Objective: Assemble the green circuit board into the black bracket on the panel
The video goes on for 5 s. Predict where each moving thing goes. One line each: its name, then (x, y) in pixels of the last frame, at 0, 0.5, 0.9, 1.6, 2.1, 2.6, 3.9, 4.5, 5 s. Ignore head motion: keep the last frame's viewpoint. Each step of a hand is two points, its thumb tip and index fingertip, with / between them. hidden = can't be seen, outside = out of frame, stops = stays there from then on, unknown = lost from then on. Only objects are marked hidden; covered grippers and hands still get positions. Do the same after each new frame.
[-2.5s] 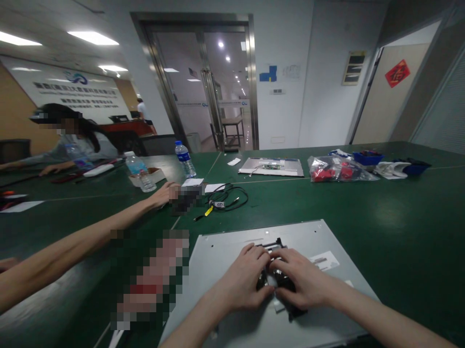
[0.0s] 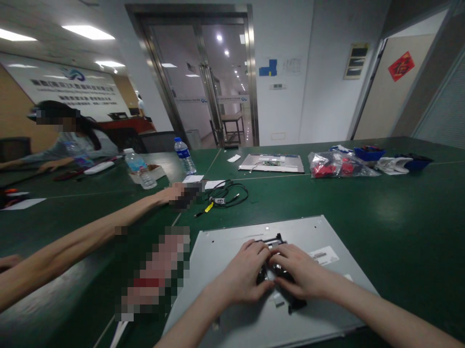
gray metal display panel with black bracket: (269, 281) (269, 281) (269, 281) (269, 281) (269, 281) (269, 281) (269, 281) (273, 280) (312, 270)
green circuit board: (270, 271) (272, 269) (273, 269) (274, 270) (274, 268) (275, 269) (275, 264) (437, 201) (437, 201)
left hand: (274, 288)/(279, 262) (280, 286)/(281, 264) (281, 285)/(281, 264) (280, 287)/(283, 262) (278, 284)/(282, 262) (277, 287)/(282, 264) (270, 279)/(272, 260) (219, 312)/(208, 284) (265, 307)/(252, 269)
right hand: (280, 283)/(271, 271) (280, 287)/(274, 271) (281, 281)/(275, 269) (281, 284)/(275, 269) (278, 278)/(275, 269) (280, 285)/(275, 269) (287, 264)/(284, 254) (341, 315)/(333, 273) (383, 289)/(377, 270)

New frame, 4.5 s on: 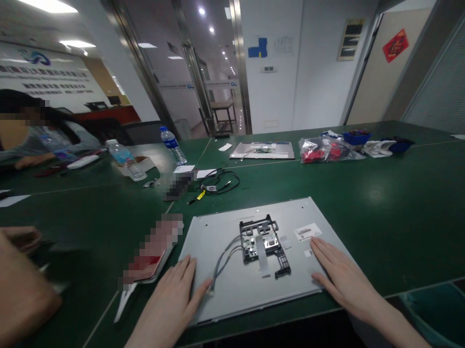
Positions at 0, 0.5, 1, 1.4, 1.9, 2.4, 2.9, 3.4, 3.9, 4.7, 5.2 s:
gray metal display panel with black bracket: (260, 255) (295, 245) (358, 230) (362, 223) (402, 205) (403, 194) (413, 190) (419, 193) (358, 209) (324, 240) (305, 245)
left hand: (209, 282)/(198, 261) (248, 274)/(238, 245) (294, 244)/(295, 235) (288, 234)/(293, 230) (288, 237)/(293, 232) (289, 251)/(293, 240) (278, 294)/(286, 264) (278, 308)/(285, 264) (270, 276)/(273, 247) (252, 257)/(253, 237) (229, 263)/(231, 245)
right hand: (313, 275)/(310, 244) (350, 254)/(348, 240) (295, 268)/(290, 250) (288, 257)/(291, 242) (343, 230)/(350, 223) (372, 219)/(378, 216) (377, 210)/(394, 213) (372, 214)/(387, 216) (292, 260)/(300, 233) (227, 326)/(238, 274) outside/(223, 282)

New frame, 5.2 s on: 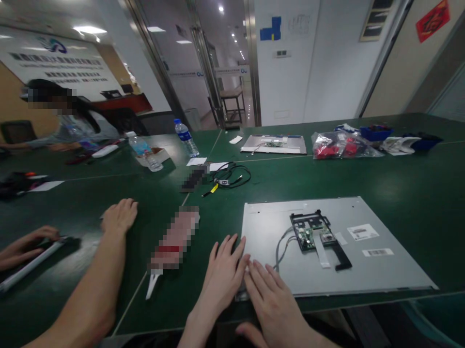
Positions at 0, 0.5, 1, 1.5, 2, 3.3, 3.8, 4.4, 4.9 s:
gray metal display panel with black bracket: (320, 245) (288, 251) (274, 246) stops
green circuit board: (315, 234) (315, 234) (277, 232) (276, 226) (275, 227) (276, 230) (277, 230) (276, 234) (276, 236)
left hand: (246, 256)/(247, 239) (224, 260)/(219, 246) (270, 246)/(272, 225) (277, 233)/(278, 225) (276, 234)/(277, 231) (274, 232)/(277, 230) (273, 232)/(277, 233) (273, 234)/(277, 234) (276, 241)/(278, 239)
right hand: (239, 333)/(242, 274) (336, 258)/(334, 233) (317, 248)/(318, 224) (284, 219)/(283, 216) (284, 230)/(279, 227) (288, 243)/(282, 238) (287, 244)/(282, 238) (283, 248)/(276, 239) (283, 249)/(276, 237)

